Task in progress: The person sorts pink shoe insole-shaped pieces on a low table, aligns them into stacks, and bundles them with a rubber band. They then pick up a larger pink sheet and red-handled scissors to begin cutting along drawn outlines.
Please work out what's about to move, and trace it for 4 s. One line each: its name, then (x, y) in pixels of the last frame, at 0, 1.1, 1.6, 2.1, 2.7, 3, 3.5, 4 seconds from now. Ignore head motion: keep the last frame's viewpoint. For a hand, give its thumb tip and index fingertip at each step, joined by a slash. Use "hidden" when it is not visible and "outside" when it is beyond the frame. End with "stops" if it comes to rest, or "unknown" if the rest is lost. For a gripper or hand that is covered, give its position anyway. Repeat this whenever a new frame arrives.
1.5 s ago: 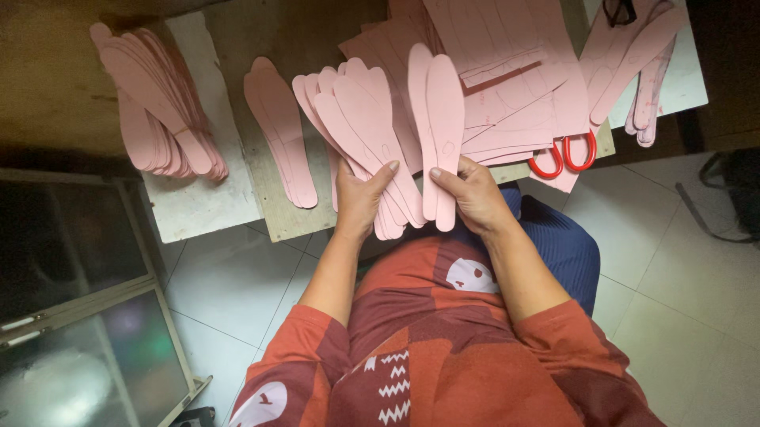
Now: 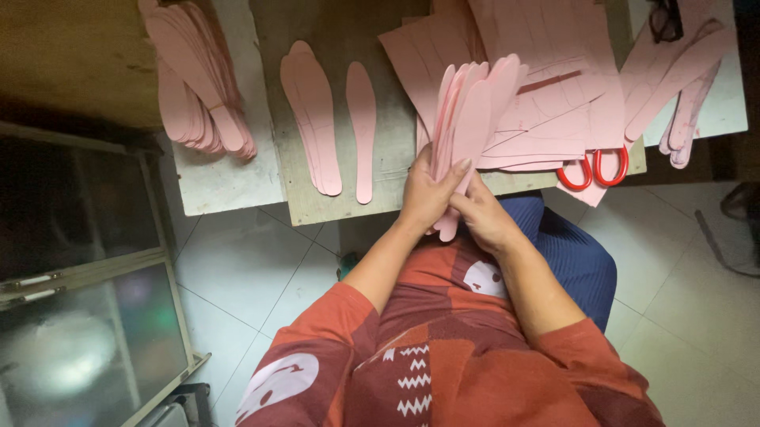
stack of pink insole cutouts: (465, 133) (296, 109) (298, 101) (307, 90) (278, 40) (276, 51) stops
red-handled scissors: (591, 166) (591, 166) (591, 166) (591, 166) (589, 167) (579, 167) (572, 204) (577, 258)
pink sheet with drawn outlines: (537, 30) (537, 30) (537, 30) (537, 30) (537, 30) (537, 30) outside (505, 48)
left hand: (465, 164)/(450, 144) (292, 169)/(295, 160) (300, 142)/(295, 143) (315, 128)/(316, 132) (285, 64)/(276, 68) (318, 70)/(276, 47) (526, 49)/(481, 21) (478, 100)/(460, 83)
right hand: (448, 196)/(447, 160) (308, 163)/(331, 128) (320, 150)/(334, 127) (323, 150)/(331, 123) (599, 164)/(623, 153) (592, 176)/(616, 158) (584, 236)/(606, 214) (570, 268)/(574, 270)

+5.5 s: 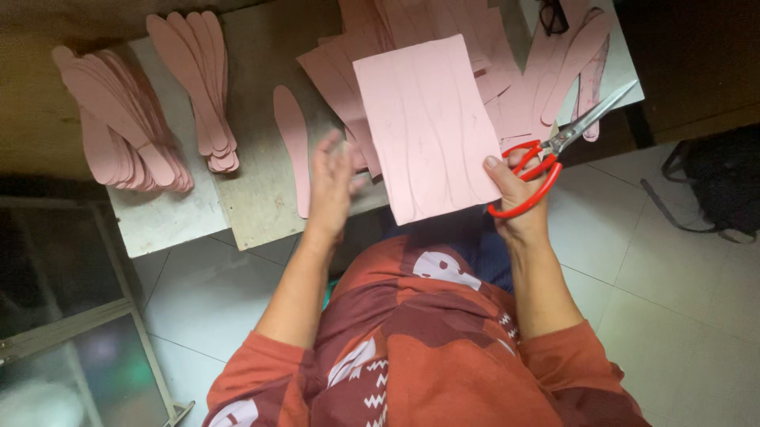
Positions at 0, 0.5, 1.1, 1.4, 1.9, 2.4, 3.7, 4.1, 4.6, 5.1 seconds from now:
red-handled scissors: (551, 152) (460, 239) (451, 230) (440, 187) (405, 170) (382, 203) (444, 90) (426, 91) (410, 104) (406, 104)
pink sheet with drawn outlines: (427, 128) (290, 81) (359, 105) (405, 119) (385, 74) (364, 131) outside outside (376, 11) (369, 7)
left hand: (347, 148)/(336, 130) (328, 136)/(308, 127) (374, 163)/(366, 155) (417, 167)/(409, 159) (402, 142)/(381, 132) (380, 170)/(363, 171) (437, 41)/(418, 38) (412, 48)/(399, 48) (393, 64)/(382, 65) (392, 67)/(379, 65)
right hand: (490, 162)/(513, 161) (444, 254)/(434, 238) (443, 246)/(444, 245) (437, 219)/(464, 193) (497, 211)/(500, 212) (446, 223)/(447, 229) (439, 247)/(435, 248) (454, 244)/(451, 245) (456, 260)/(453, 260) (463, 268)/(459, 268)

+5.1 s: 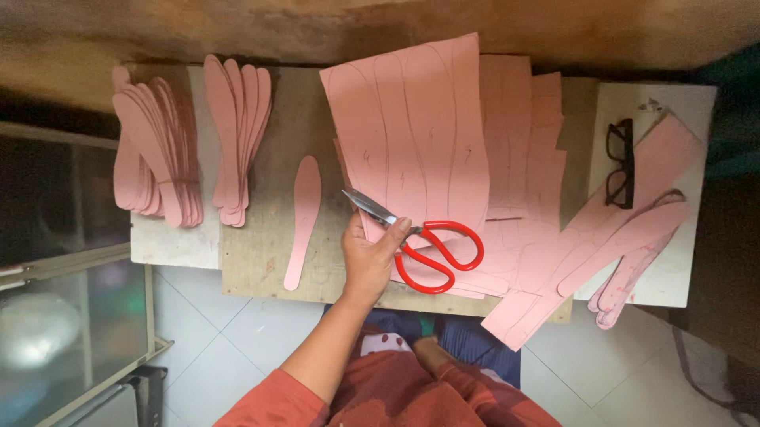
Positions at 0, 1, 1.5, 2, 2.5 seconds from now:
red-handled scissors: (416, 237) (376, 379) outside (333, 388) (376, 338)
pink sheet with drawn outlines: (410, 140) (357, 321) (329, 389) (299, 316) (350, 279)
left hand: (403, 221)/(393, 209) (356, 373)/(339, 342) outside/(327, 397) (319, 378)/(309, 356) (327, 342)/(327, 316)
right hand: (425, 376)/(424, 369) (427, 375)/(424, 363) (414, 375)/(420, 366) (388, 426)/outside (381, 375)/(391, 348)

